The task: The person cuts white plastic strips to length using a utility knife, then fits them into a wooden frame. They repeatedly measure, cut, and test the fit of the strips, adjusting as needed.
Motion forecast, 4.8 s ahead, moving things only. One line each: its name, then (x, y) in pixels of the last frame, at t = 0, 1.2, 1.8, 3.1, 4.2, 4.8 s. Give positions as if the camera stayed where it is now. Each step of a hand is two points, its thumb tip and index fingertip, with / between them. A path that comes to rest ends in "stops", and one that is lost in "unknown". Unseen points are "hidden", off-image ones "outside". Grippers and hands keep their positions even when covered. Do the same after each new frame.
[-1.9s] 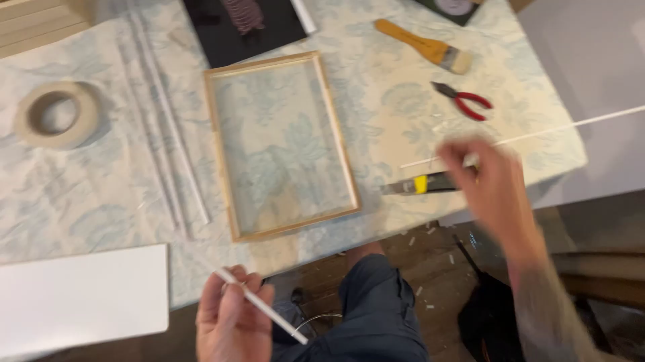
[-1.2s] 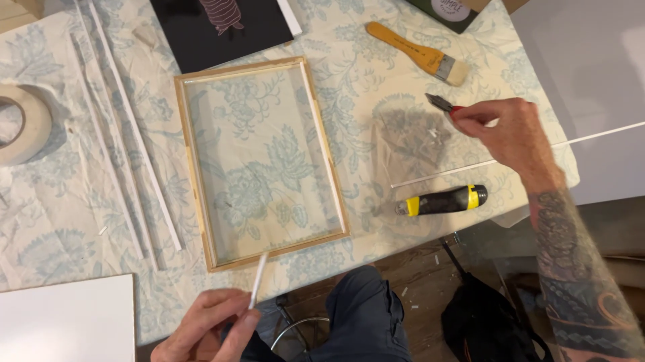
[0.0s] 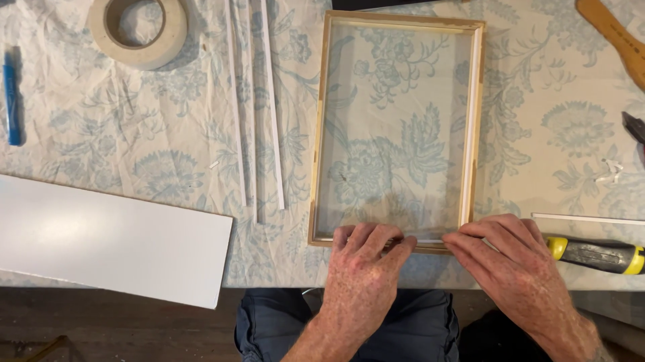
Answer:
short white plastic strip: (395, 241) (380, 244) stops
left hand: (397, 243)/(411, 241) (388, 250)/(399, 248) (346, 247)/(353, 247) (315, 242)/(309, 232) (313, 247)/(320, 246) (309, 245)/(319, 246)
right hand: (453, 248)/(448, 237) (457, 258)/(460, 250) (451, 259)/(462, 254) (334, 250)/(327, 242) (359, 252)/(358, 244) (450, 261)/(450, 251)

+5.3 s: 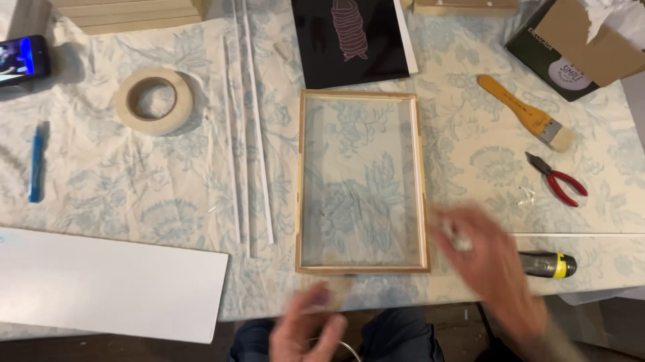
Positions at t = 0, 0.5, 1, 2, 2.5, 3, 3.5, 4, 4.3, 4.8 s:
wooden frame with clear pane: (362, 180) (363, 188) (366, 193) (359, 203) stops
short white plastic strip: (362, 267) (363, 274) (283, 121) (355, 121) stops
long white plastic strip: (574, 234) (574, 234) (574, 234) (574, 234) (574, 234) (574, 234) (574, 234) (584, 228) (522, 262) (448, 299)
left hand: (340, 319)/(325, 288) (379, 299)/(342, 275) (299, 131)/(287, 104) (382, 197)/(372, 167) (233, 331)/(234, 325) (236, 261)/(235, 252) (297, 302)/(296, 295) (314, 312)/(315, 302) (312, 311)/(309, 303) (298, 307)/(283, 306)
right hand: (431, 233)/(431, 212) (368, 101)/(376, 98) (461, 288)/(434, 250) (380, 342)/(361, 315) (437, 341)/(426, 319) unknown

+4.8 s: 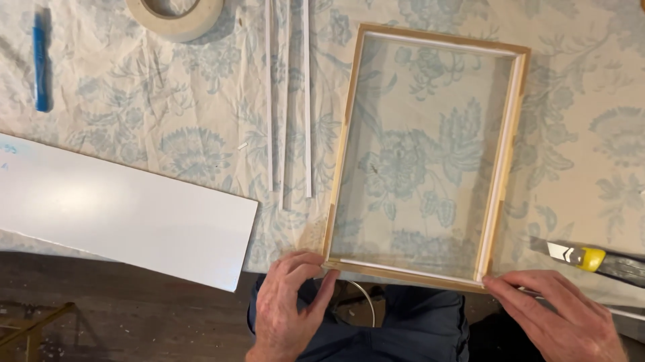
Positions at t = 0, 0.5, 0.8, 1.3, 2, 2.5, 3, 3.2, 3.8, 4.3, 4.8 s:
long white plastic strip: (514, 290) (510, 300) (511, 300) (545, 317) (528, 316) (523, 312) (523, 281) (523, 287) (492, 292) (501, 305) (503, 317)
yellow and black utility knife: (613, 265) (613, 265) (613, 265) (613, 265) (613, 265) (614, 273) outside (602, 358) outside (492, 349) (481, 339)
left hand: (335, 273)/(320, 271) (336, 273)/(320, 272) (335, 270)/(324, 255) (454, 290)/(458, 283) (474, 283)/(475, 286) (459, 291)/(469, 291) (454, 280)/(461, 286) (468, 292)/(470, 289) (463, 283)/(469, 287) (460, 286)/(474, 286) (477, 284)/(483, 283)
right hand: (506, 304)/(486, 280) (482, 295)/(468, 275) (476, 296)/(464, 273) (480, 290)/(466, 274) (506, 294)/(498, 289) (593, 283)/(592, 250) (612, 339)/(594, 299) outside/(574, 325) outside (477, 351)/(475, 346) (463, 349)/(463, 334)

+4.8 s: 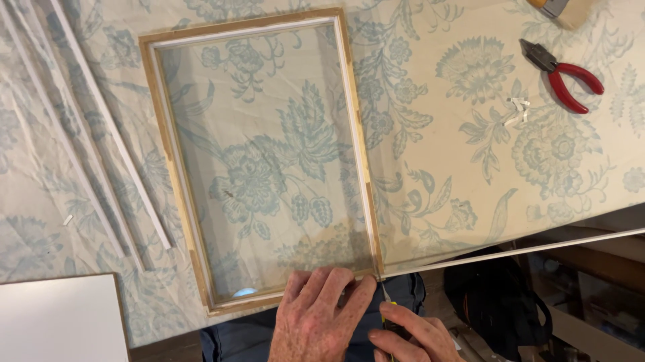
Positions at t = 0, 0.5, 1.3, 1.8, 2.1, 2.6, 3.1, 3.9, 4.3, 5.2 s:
long white plastic strip: (453, 262) (450, 260) (447, 261) (426, 265) (416, 267) (453, 262) (450, 262) (448, 261) (450, 261) (410, 270)
yellow and black utility knife: (393, 327) (391, 323) (396, 326) (407, 324) (409, 323) (392, 324) (392, 324) (394, 322) (402, 320) (421, 315)
left hand: (359, 285)/(369, 279) (361, 279)/(368, 277) (367, 283)/(371, 273) (354, 284)/(356, 281) (350, 283)/(353, 282) (367, 290)/(370, 275) (363, 282)/(370, 274) (365, 280)/(372, 271) (378, 295)/(368, 274) (350, 278)/(351, 282)
right hand: (378, 343)/(374, 329) (378, 344)/(375, 324) (394, 354)/(391, 316) (407, 352)/(407, 325) (408, 341)/(411, 322) (387, 352)/(387, 329) (382, 351)/(382, 331) (406, 356)/(385, 333) (411, 345)/(397, 305) (415, 339)/(423, 308)

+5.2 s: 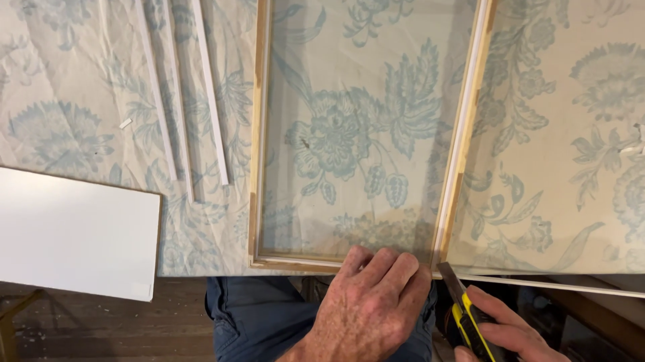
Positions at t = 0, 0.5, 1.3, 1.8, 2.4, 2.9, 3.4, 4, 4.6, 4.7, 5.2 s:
long white plastic strip: (499, 281) (495, 282) (537, 277) (529, 272) (527, 278) (540, 278) (537, 291) outside outside stops
yellow and black utility knife: (472, 327) (461, 322) hidden hidden (414, 331) (414, 323) (429, 336) outside (612, 306) (608, 306) (601, 307)
left hand: (421, 271)/(418, 275) (418, 276)/(419, 276) (430, 261)/(442, 265) (428, 260)/(438, 268) (426, 269)/(435, 272) (446, 290)/(438, 269) (421, 279)/(429, 274) (621, 258)/outside (644, 244)/outside (644, 246)/outside (642, 249)/(642, 242)
right hand: (455, 347)/(472, 320) (445, 340)/(454, 323) unknown

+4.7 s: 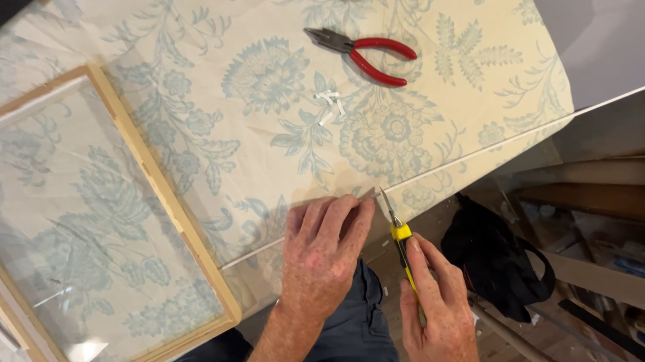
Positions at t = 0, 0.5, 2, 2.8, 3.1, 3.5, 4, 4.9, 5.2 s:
yellow and black utility knife: (409, 261) (410, 264) (406, 264) (400, 256) (400, 256) (402, 252) stops
left hand: (356, 212)/(368, 201) (362, 213)/(367, 204) (356, 221)/(364, 202) (351, 185)/(391, 188) (349, 183)/(384, 189) (357, 200)/(353, 199) (355, 204)/(351, 213) (328, 207)/(349, 214) (333, 200)/(353, 204)
right hand: (406, 283)/(412, 241) (403, 285)/(414, 242) (407, 287)/(407, 248) (402, 288)/(401, 243) (401, 290)/(403, 240) (403, 293)/(405, 238) (408, 294)/(406, 235) (406, 293)/(403, 234) (406, 288)/(403, 230)

